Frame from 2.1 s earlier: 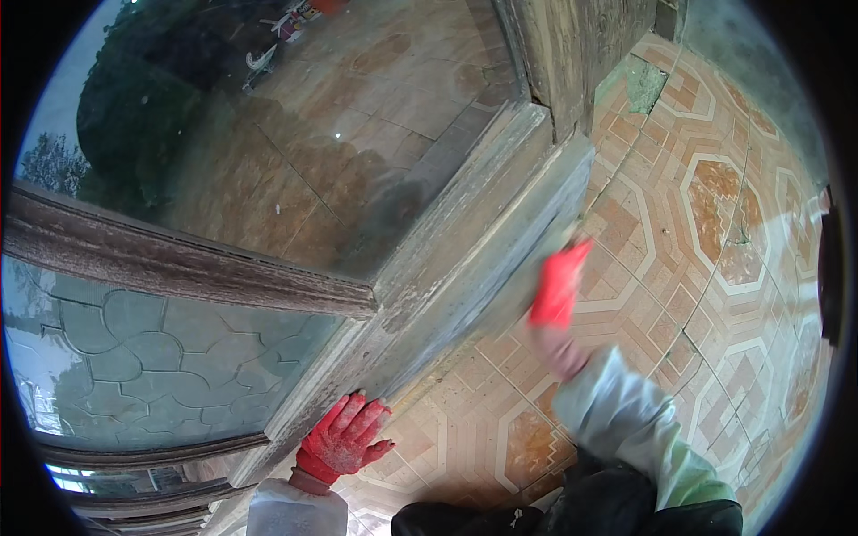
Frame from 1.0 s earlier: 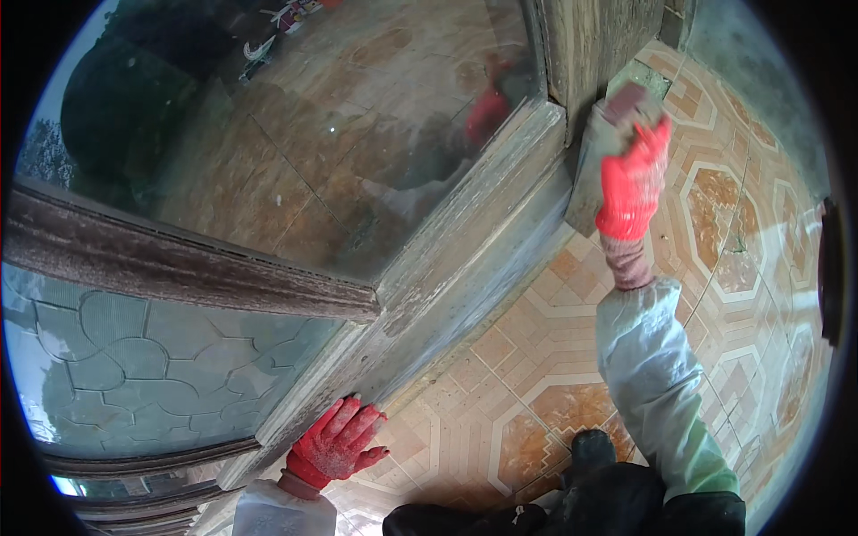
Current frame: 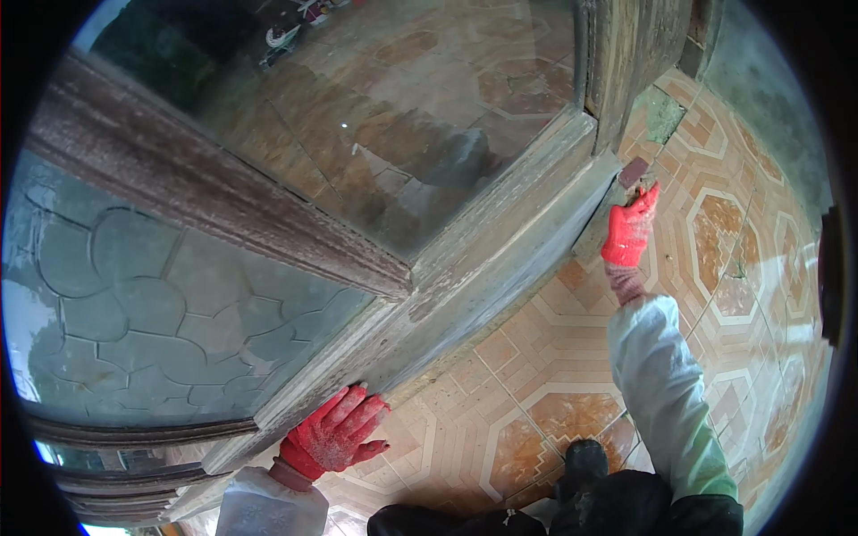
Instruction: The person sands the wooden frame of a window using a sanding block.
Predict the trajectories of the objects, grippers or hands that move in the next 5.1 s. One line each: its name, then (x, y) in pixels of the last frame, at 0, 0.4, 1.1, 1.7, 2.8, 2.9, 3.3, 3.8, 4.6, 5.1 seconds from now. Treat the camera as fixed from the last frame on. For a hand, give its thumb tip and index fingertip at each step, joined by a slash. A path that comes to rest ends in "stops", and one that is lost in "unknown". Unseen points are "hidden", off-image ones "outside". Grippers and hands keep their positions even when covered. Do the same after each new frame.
wooden sanding block with reddish sandpaper: (610, 208) (613, 197) (593, 183) (590, 231) (532, 278) (477, 335) (569, 234) (577, 231) (496, 301) (475, 326)
right hand: (628, 204)/(659, 169) (627, 200)/(659, 171) (600, 187)/(638, 148) (587, 236)/(627, 205) (466, 314)/(537, 229) (449, 372)/(496, 292) (586, 213)/(599, 208) (591, 200)/(606, 189) (498, 314)/(529, 257) (476, 337)/(519, 271)

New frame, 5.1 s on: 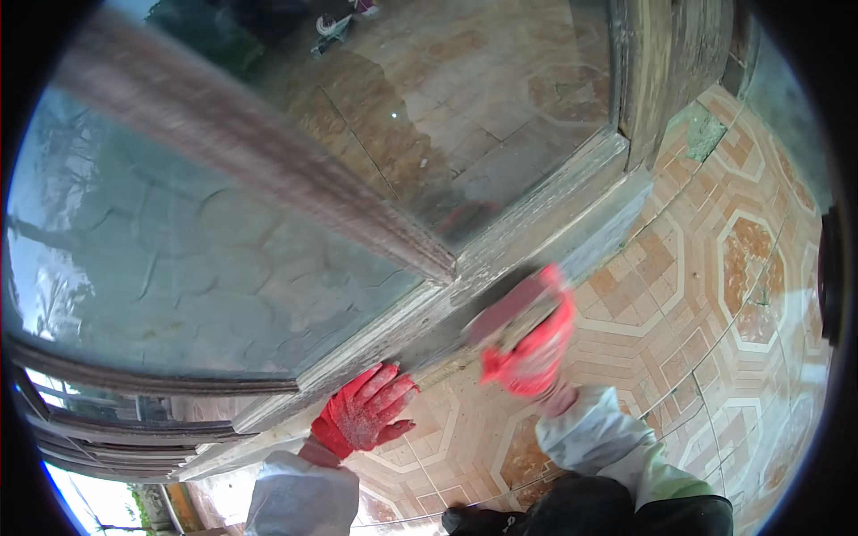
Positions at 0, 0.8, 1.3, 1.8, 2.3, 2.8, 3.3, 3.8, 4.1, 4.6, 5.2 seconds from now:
wooden sanding block with reddish sandpaper: (515, 316) (522, 316) (537, 300) (536, 297) (560, 282) (580, 256) (605, 232) (615, 237) (540, 293) (538, 309) (599, 262)
left hand: (409, 423)/(409, 391) (422, 405)/(438, 380) (415, 407)/(425, 382) (410, 401)/(416, 375) stops
right hand: (515, 326)/(561, 270) (515, 311)/(557, 277) (567, 267)/(585, 262) (564, 271)/(588, 264) (605, 244)/(592, 241) (614, 227)/(628, 213) (652, 209)/(661, 195) (651, 209)/(644, 205) (576, 252)/(597, 247) (580, 275)/(594, 263) (623, 235)/(621, 231)

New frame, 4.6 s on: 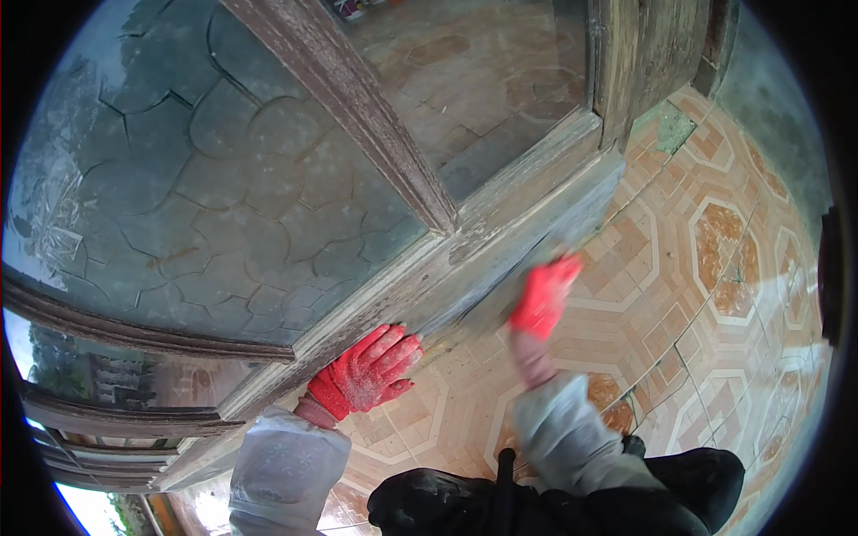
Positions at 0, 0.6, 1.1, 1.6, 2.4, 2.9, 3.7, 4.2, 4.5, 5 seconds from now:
wooden sanding block with reddish sandpaper: (516, 288) (572, 243) (563, 250) (559, 258) (556, 249) (545, 243) (522, 257) (515, 267) (432, 349) (413, 362)
left hand: (407, 383)/(415, 350) (403, 385)/(409, 353) (401, 384)/(408, 351) (402, 380)/(411, 348) (401, 375)/(410, 345) (404, 374)/(413, 341) (268, 524)/(230, 465) (353, 476)/(338, 444) (368, 453)/(371, 411) (393, 451)/(377, 405)
right hand: (555, 253)/(567, 243) (593, 215)/(591, 213) (599, 217)/(588, 212) (597, 222)/(591, 214) (592, 214)/(599, 199) (592, 202)/(602, 192) (555, 217)/(560, 210) (540, 236)/(548, 231) (444, 334)/(491, 305) (497, 301)/(510, 285)

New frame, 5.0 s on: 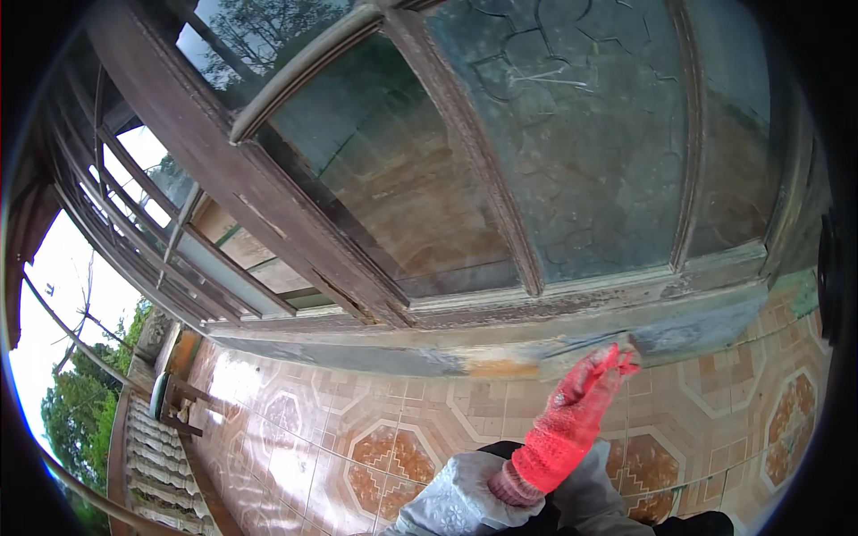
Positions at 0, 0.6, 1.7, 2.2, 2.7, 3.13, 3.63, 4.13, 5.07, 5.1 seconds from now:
wooden sanding block with reddish sandpaper: (585, 359) (656, 344) (676, 336) (668, 348) (666, 350) (660, 353) (694, 336) (697, 334) (719, 320) (690, 325)
left hand: (611, 378)/(615, 343) (591, 387)/(611, 352) (565, 369)/(603, 361) (609, 364)/(646, 361) (599, 363)/(636, 364) (589, 356)/(625, 358) (591, 354)/(626, 356) (590, 354)/(625, 356) (474, 368)/(514, 354) (472, 365)/(507, 351)
right hand: (670, 345)/(679, 342) (696, 341)/(701, 337) (719, 327)/(721, 328) (719, 333)/(720, 335) (715, 339)/(709, 341) (712, 343)/(715, 342) (740, 320)/(743, 324) (743, 320)/(748, 324) (755, 304)/(756, 301) (734, 311)/(743, 309)

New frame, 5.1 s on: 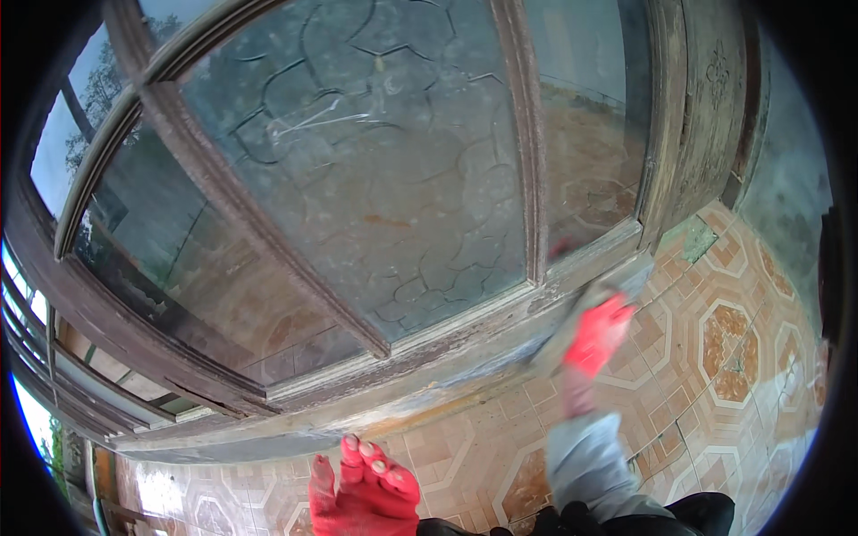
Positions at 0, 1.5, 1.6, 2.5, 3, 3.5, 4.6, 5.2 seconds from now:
wooden sanding block with reddish sandpaper: (576, 326) (535, 357) (507, 367) (392, 410) (437, 392) (455, 382) (396, 411) (410, 388)
left hand: (332, 456)/(363, 435) (475, 443)/(444, 428) (485, 437)/(448, 421) (422, 404)/(354, 434) (470, 389)/(408, 411) (489, 377)/(437, 390) (392, 402)/(367, 434) (444, 377)/(386, 413)
right hand: (622, 295)/(632, 288) (525, 352)/(547, 338) (511, 357)/(534, 344) (554, 434)/(533, 414) (542, 339)/(537, 299) (569, 293)/(563, 290) (578, 315)/(582, 296) (577, 322)/(585, 305)

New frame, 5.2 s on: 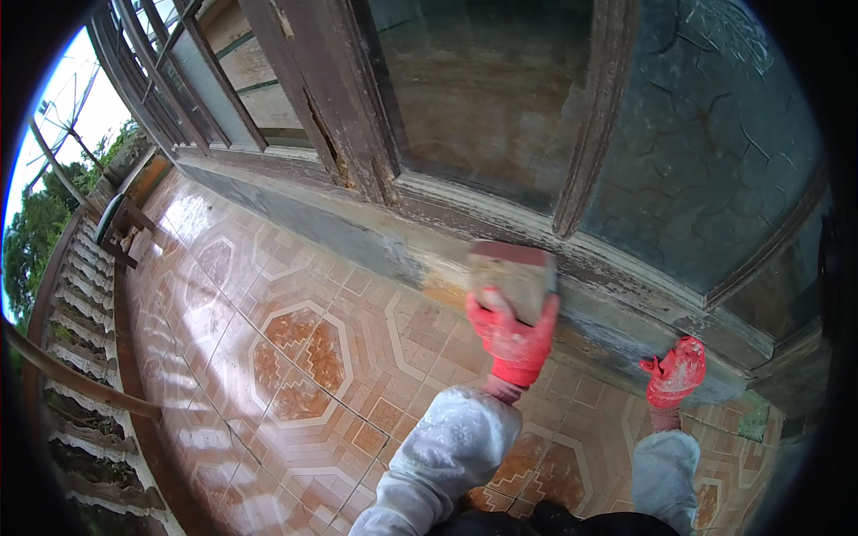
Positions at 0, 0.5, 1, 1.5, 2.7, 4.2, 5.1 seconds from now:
wooden sanding block with reddish sandpaper: (511, 281) (480, 280) (475, 284) (487, 299) (414, 264) (479, 309) (437, 297)
left hand: (542, 300)/(475, 284) (512, 301)/(446, 279) (486, 296)/(424, 282) (494, 299)/(427, 293) (414, 249)/(373, 261) (471, 301)/(441, 317) (423, 289)/(405, 299)
right hand: (652, 363)/(670, 357) (650, 359)/(669, 345) (651, 356)/(673, 344) (669, 351)/(674, 345) (667, 363)/(676, 358) (672, 360)/(682, 350) (662, 366)/(670, 356)

